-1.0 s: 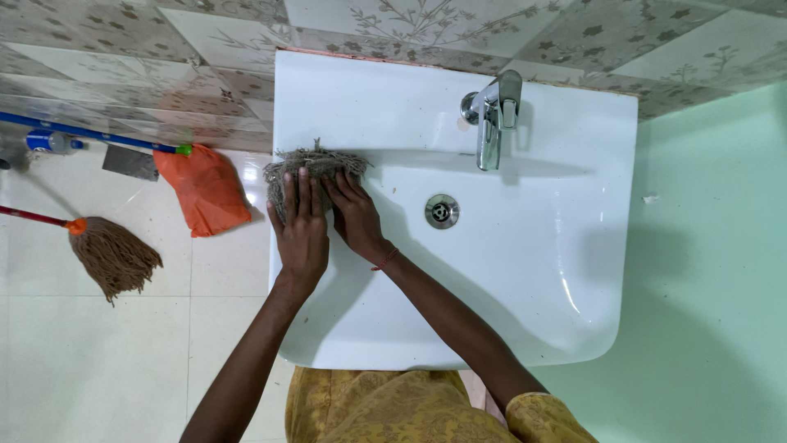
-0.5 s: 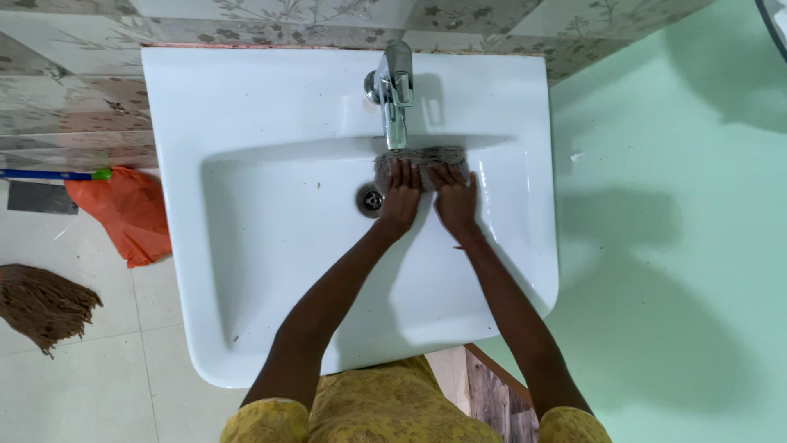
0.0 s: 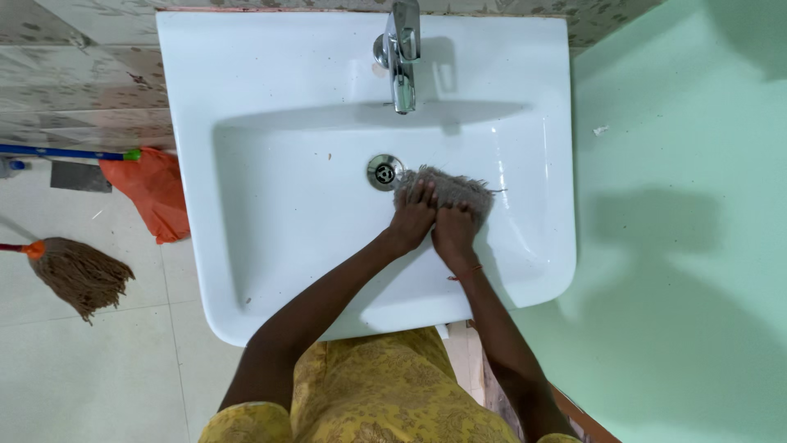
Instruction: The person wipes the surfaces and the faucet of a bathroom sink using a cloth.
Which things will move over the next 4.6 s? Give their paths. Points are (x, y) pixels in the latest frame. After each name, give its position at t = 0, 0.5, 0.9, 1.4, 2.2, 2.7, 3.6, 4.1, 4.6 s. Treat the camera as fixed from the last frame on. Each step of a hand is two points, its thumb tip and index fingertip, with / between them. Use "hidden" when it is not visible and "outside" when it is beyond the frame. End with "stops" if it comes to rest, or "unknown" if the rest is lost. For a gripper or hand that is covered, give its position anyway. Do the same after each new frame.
grey frayed cloth: (445, 193) (291, 217) (436, 227) (392, 256) (481, 267) (519, 194) (279, 154) (236, 225) (278, 287)
left hand: (428, 219)/(433, 194) (302, 263)/(290, 229) (428, 260)/(432, 232) (365, 295)/(377, 282) (449, 300)/(473, 272) (491, 227)/(506, 199) (283, 212)/(274, 187) (252, 279)/(243, 255) (299, 334)/(292, 317)
right hand: (442, 223)/(445, 210) (321, 250)/(303, 224) (455, 258)/(445, 241) (405, 289)/(395, 270) (487, 301)/(487, 285) (515, 232)/(524, 208) (299, 208)/(285, 167) (274, 270)/(252, 230) (317, 317)/(297, 291)

